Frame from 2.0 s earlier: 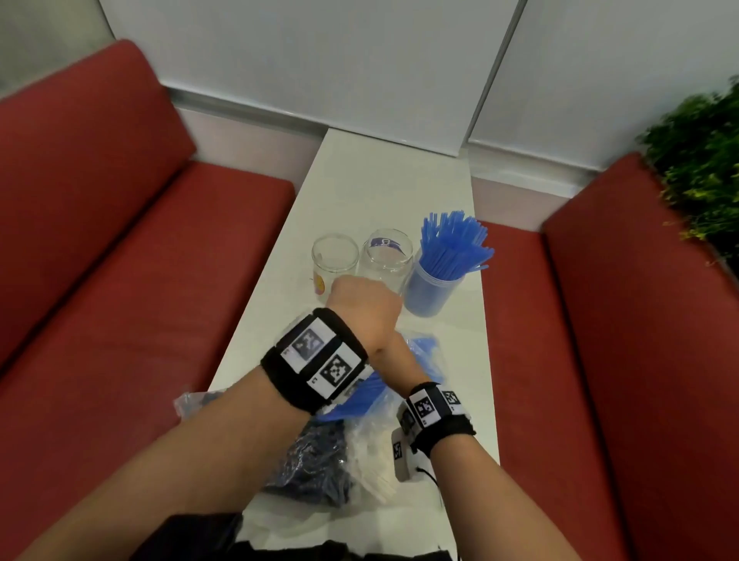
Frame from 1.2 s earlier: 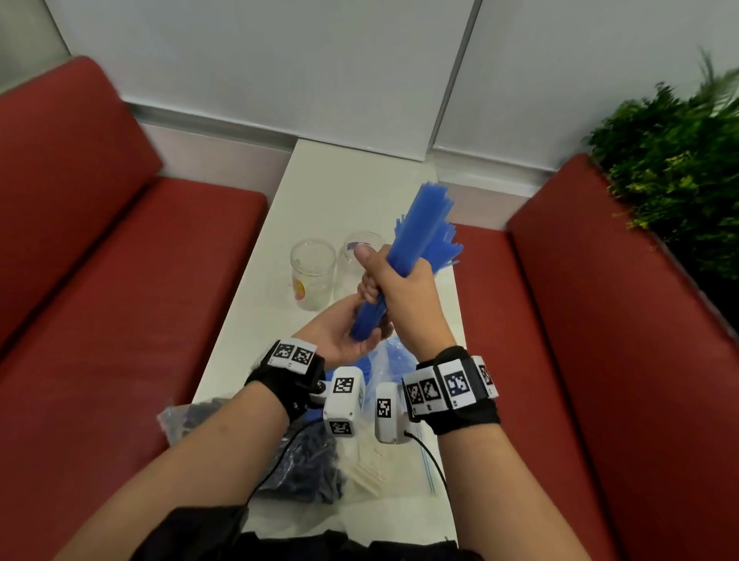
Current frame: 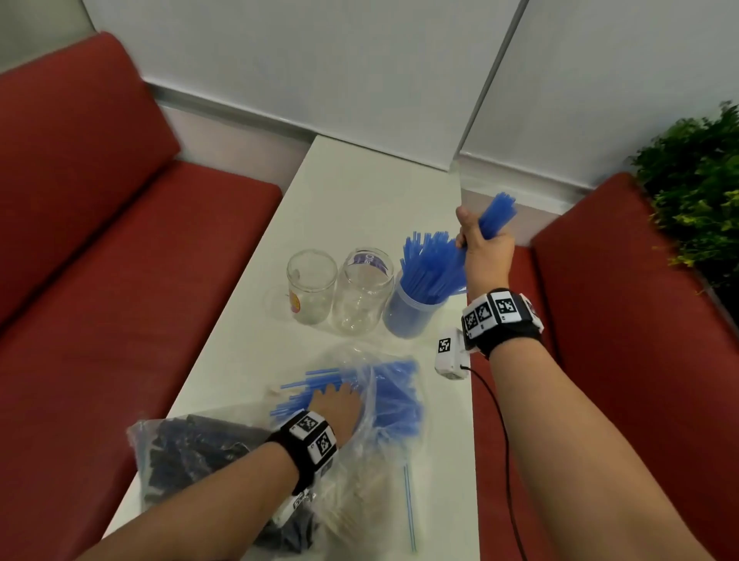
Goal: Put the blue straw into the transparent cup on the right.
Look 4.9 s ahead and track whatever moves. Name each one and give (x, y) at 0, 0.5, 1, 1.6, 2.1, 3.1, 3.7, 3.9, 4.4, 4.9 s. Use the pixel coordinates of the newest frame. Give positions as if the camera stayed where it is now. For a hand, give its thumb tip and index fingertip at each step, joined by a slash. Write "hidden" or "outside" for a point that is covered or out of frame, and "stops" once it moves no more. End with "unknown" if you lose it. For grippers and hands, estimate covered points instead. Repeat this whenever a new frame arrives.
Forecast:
bunch of blue straws: (468, 250) (440, 270) (441, 278) hidden hidden hidden hidden hidden hidden hidden
bunch of blue straws: hidden hidden hidden (345, 398) (348, 398) (354, 356) (435, 294) (428, 283) (438, 298) (432, 333)
clear plastic bag of blue straws: (367, 397) (370, 380) (367, 385) (367, 394) (369, 401) (355, 502) stops
left hand: (348, 408)/(355, 377) (346, 392)/(353, 378) (341, 394)/(346, 393) (330, 404)/(334, 402) (331, 397)/(333, 395) (413, 302)/(382, 313) (331, 251)/(354, 270) (389, 323)/(406, 338) (392, 330)/(399, 343) (387, 355)/(386, 367)
right hand: (461, 206)/(466, 240) (431, 248)/(433, 267) (427, 265)/(435, 274) (443, 275)/(475, 248) (422, 279)/(456, 257) (324, 357)/(343, 379) (388, 286)/(400, 319) (376, 276)/(388, 306) (386, 292)/(399, 322) (418, 292)/(429, 319)

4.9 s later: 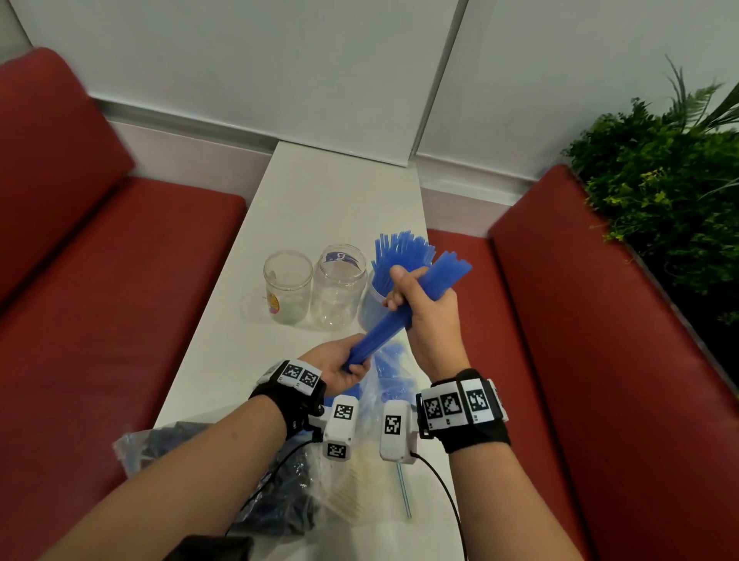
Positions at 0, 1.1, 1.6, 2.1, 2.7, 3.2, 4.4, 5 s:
bunch of blue straws: (408, 310) (426, 235) (428, 235) (425, 262) (413, 262) hidden hidden hidden
pair of blue straws: hidden hidden hidden hidden hidden (389, 318) (349, 343) (346, 345)
clear plastic bag of blue straws: (372, 382) (366, 363) (365, 369) (364, 381) (363, 384) (364, 389) (346, 403) (344, 408)
left hand: (369, 338)/(369, 349) (331, 389)/(331, 378) (328, 390)/(328, 382) (330, 391)/(330, 384) (329, 385)/(330, 374) (326, 388)/(326, 383) (308, 389)/(309, 389) (304, 389)/(307, 391)
right hand: (393, 271)/(404, 294) (418, 201)/(422, 219) (421, 208)/(426, 222) (423, 229)/(422, 245) (405, 248)/(410, 242) (413, 237)/(404, 239) (365, 347)/(359, 339) (361, 358)/(357, 348)

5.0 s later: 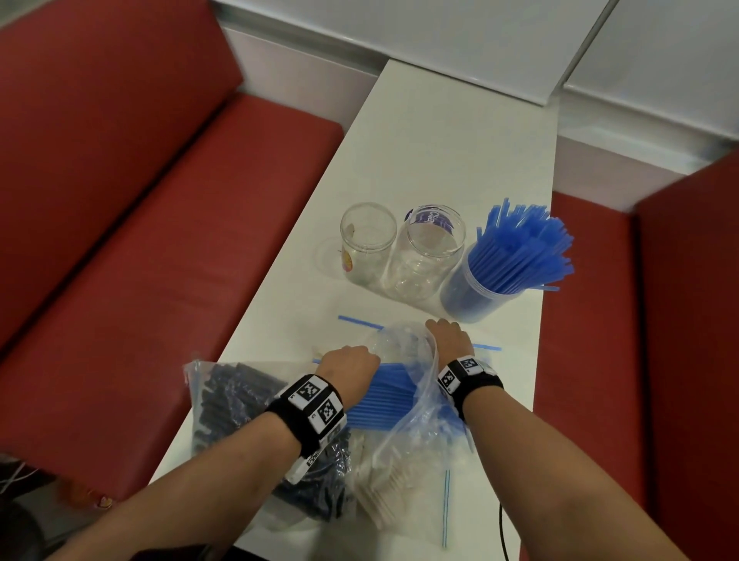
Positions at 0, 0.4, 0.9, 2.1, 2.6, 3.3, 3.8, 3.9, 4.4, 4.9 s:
bunch of blue straws: hidden (379, 372) (392, 348) (570, 241) (515, 289) (635, 242) (572, 236) (561, 243) (560, 231) hidden
pair of blue straws: (418, 333) (415, 312) (348, 313) hidden hidden hidden hidden hidden hidden hidden
clear plastic bag of blue straws: (401, 396) (406, 394) (420, 400) stops
left hand: (361, 369)/(364, 370) (359, 358)/(364, 357) (373, 332)/(377, 331) (426, 283)/(461, 330) (454, 313)/(462, 330) (481, 296)/(485, 301) (494, 291)/(494, 292) (501, 288)/(493, 297) (497, 280)/(486, 288) (489, 297)/(475, 299)
right hand: (432, 343)/(429, 329) (434, 327)/(436, 322) (379, 366)/(380, 346) (513, 213)/(523, 269) (486, 244)/(499, 284) (616, 188)/(618, 244) (573, 191)/(567, 227) (554, 203)/(543, 237) (540, 211)/(564, 195) (530, 232)/(537, 218)

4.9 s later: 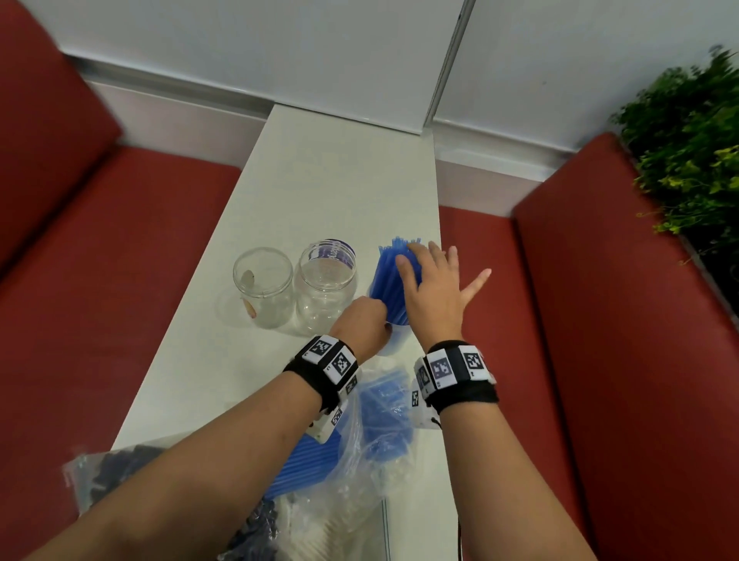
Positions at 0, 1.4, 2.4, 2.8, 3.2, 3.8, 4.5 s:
bunch of blue straws: hidden hidden hidden (317, 445) (297, 426) (292, 407) (332, 333)
left hand: (386, 319)/(376, 323) (364, 313)/(367, 314) (335, 330)/(343, 330) (256, 403)/(267, 403) (229, 394)/(243, 395) (270, 397)/(280, 402) (280, 345)/(316, 370)
right hand: (401, 257)/(408, 243) (377, 320)/(447, 253) (400, 318)/(397, 300) (310, 441)/(299, 411) (288, 422)/(286, 429) (282, 414)/(280, 411) (344, 284)/(349, 283)

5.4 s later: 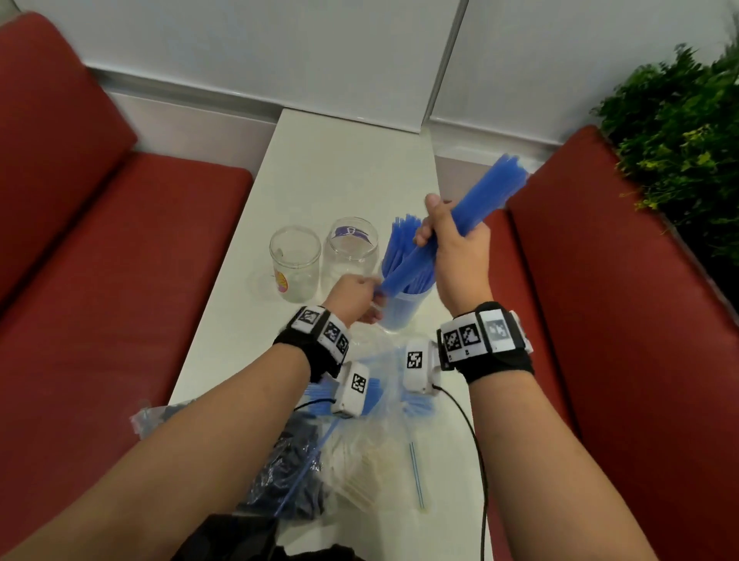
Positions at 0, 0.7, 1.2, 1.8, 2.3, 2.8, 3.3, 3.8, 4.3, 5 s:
bunch of blue straws: (450, 227) (426, 239) (428, 247) hidden hidden hidden hidden hidden hidden hidden
bunch of blue straws: hidden hidden hidden hidden hidden hidden (335, 378) (328, 383) (334, 341) (368, 293)
single blue straw: (307, 466) (307, 466) (307, 466) (307, 466) (307, 466) (307, 466) (307, 466) (271, 380) (290, 309) hidden
left hand: (378, 282)/(387, 293) (390, 292)/(390, 302) (389, 286)/(389, 299) (386, 287)/(385, 297) (385, 287)/(383, 298) (382, 288)/(384, 299) (336, 423)/(322, 404) (275, 381)/(267, 401) (296, 294)/(304, 308) (382, 266)/(386, 292)
right hand: (427, 200)/(433, 227) (410, 216)/(411, 227) (421, 214)/(437, 200) (430, 204)/(481, 179) (429, 219)/(420, 199) (405, 240)/(430, 221) (336, 387)/(325, 355) (336, 385)/(326, 371) (328, 346)/(327, 351) (373, 237)/(377, 236)

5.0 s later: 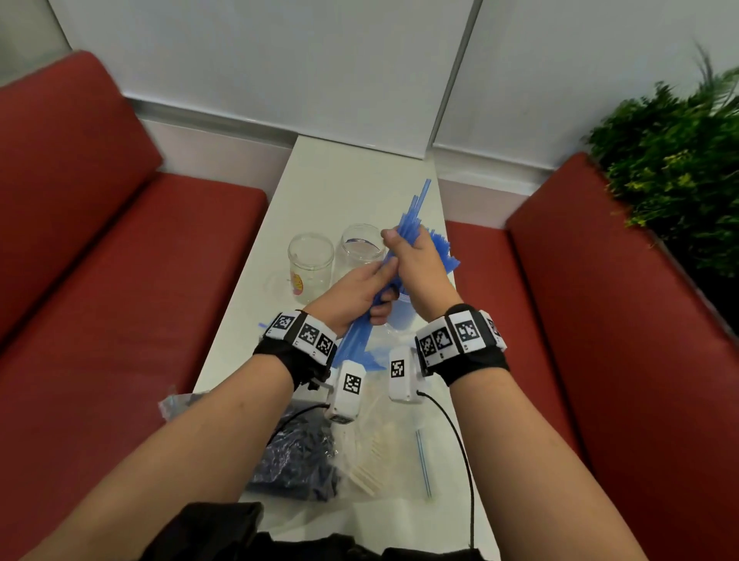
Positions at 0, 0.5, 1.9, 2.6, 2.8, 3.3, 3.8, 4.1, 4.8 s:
bunch of blue straws: (383, 281) (382, 269) (434, 262) (439, 243) (429, 247) (431, 246) hidden hidden hidden
left hand: (397, 255)/(399, 279) (414, 268)/(394, 283) (389, 295)/(394, 306) (395, 290)/(395, 299) (395, 290)/(395, 302) (411, 290)/(395, 295) (408, 290)/(396, 299) (397, 289)/(393, 297) (298, 339)/(320, 328)
right hand: (389, 233)/(391, 232) (430, 193)/(428, 178) (431, 213)/(442, 239) (429, 212)/(434, 231) (415, 227)/(423, 240) (420, 228)/(440, 213) (423, 230)/(427, 214) (412, 253)/(421, 230) (354, 362)/(343, 346)

